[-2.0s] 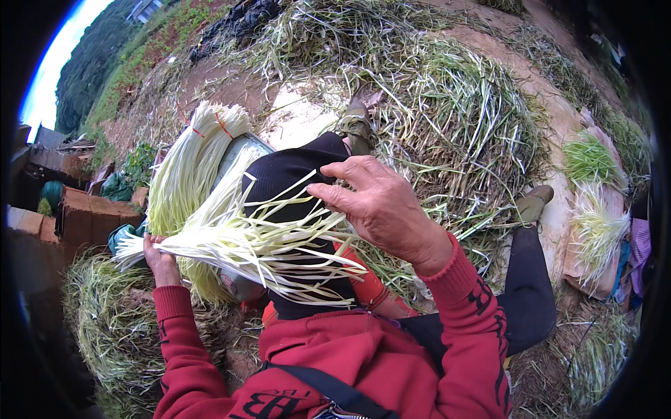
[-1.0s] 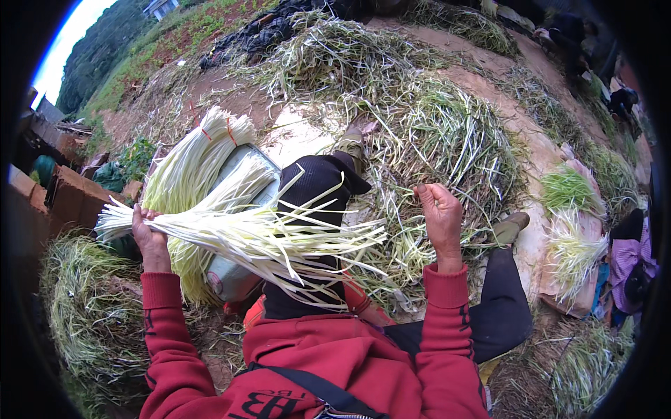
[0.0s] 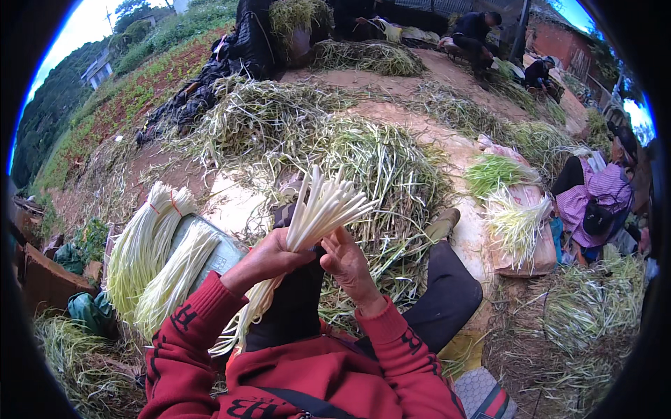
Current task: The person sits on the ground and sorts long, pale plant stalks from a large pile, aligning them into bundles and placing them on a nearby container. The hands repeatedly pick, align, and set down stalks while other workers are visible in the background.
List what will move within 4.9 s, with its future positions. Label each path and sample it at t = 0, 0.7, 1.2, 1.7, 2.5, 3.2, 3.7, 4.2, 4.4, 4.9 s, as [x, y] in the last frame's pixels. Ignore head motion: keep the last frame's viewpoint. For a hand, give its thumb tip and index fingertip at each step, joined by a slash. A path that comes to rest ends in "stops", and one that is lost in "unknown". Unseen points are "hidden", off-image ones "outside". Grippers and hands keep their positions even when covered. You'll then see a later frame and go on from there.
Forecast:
bunch of pale peeled stalks: [281, 264] [364, 269] [382, 275] [382, 276] [379, 247] [372, 256] [368, 264] [364, 266] [366, 268] [358, 275]
left hand: [311, 252]/[312, 245] [380, 292]/[383, 271] [388, 296]/[387, 276] [389, 301]/[392, 274] [383, 242]/[380, 241] [374, 251]/[375, 251] [371, 251]/[375, 251] [366, 231]/[370, 225] [379, 237]/[383, 235] [376, 245]/[380, 241]
right hand: [323, 263]/[329, 212] [421, 256]/[437, 233] [422, 273]/[428, 267] [423, 268]/[422, 251] [403, 232]/[413, 221] [400, 230]/[400, 225] [396, 233]/[396, 226] [392, 227]/[389, 219] [387, 228]/[386, 223] [398, 235]/[398, 227]

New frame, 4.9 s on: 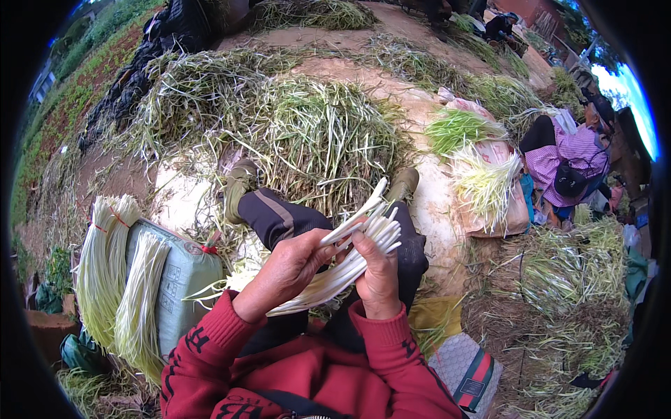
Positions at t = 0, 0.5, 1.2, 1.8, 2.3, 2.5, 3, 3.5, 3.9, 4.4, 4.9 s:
bunch of pale peeled stalks: [317, 288] [329, 279] [313, 272] [357, 277] [390, 292] [392, 292] [398, 291] [395, 295] [398, 300] [400, 308] [399, 312]
left hand: [332, 248]/[336, 240] [347, 241]/[344, 240] [321, 256]/[323, 241] [322, 328]/[327, 301] [219, 299]/[217, 295] [216, 276]/[214, 271] [250, 276]/[252, 265] [239, 260]/[239, 255] [222, 280]/[226, 281] [214, 264]/[215, 259] [243, 290]/[248, 279]
right hand: [358, 234]/[357, 223] [358, 232]/[360, 220] [363, 238]/[358, 213] [497, 232]/[492, 235] [515, 249]/[509, 260] [515, 249]/[509, 260] [516, 249]/[510, 261] [509, 252]/[503, 261] [507, 255]/[502, 266] [506, 252]/[500, 259] [509, 256]/[500, 252]

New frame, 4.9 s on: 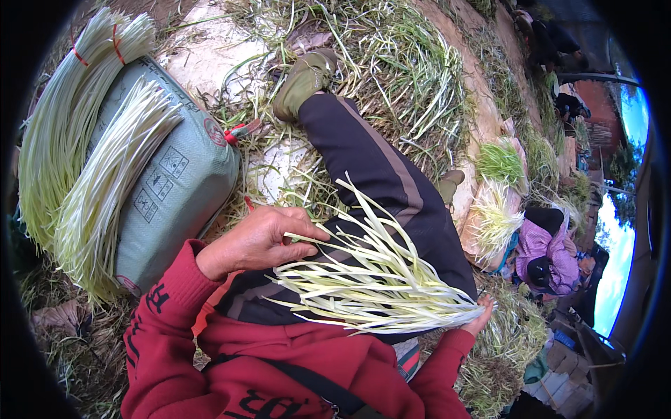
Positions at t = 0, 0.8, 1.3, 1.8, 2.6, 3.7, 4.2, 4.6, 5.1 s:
bunch of pale peeled stalks: [383, 287] [368, 274] [492, 310] [534, 418] hidden [97, 166] [92, 191] [102, 185] [102, 185]
left hand: [311, 252]/[322, 239] [284, 224]/[284, 221] [474, 132]/[490, 43] unknown
right hand: [493, 300]/[489, 293] [491, 291]/[486, 287] [566, 277]/[570, 260] unknown

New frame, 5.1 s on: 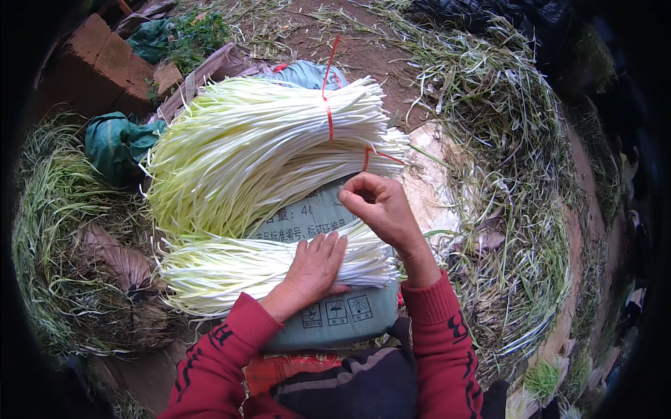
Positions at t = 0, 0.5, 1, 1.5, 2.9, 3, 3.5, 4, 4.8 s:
few green unpeeled stalks: hidden hidden [503, 328] [533, 334] [559, 284] [571, 263] [548, 330] [535, 340] [551, 292]
left hand: [344, 289]/[340, 238] [326, 294]/[336, 219] [312, 259]/[326, 199] [377, 206]/[400, 150] [563, 281]/[560, 283] [578, 264]/[576, 263] [534, 336]/[530, 339] [517, 343]/[512, 344] [550, 293]/[549, 291]
right hand: [342, 196]/[347, 200] [426, 259]/[429, 240] [446, 306]/[442, 298] [511, 339]/[508, 337] [398, 365]/[396, 359] [393, 373]/[390, 365] [512, 340]/[505, 342] [511, 346]/[508, 344] [516, 351]/[511, 350]

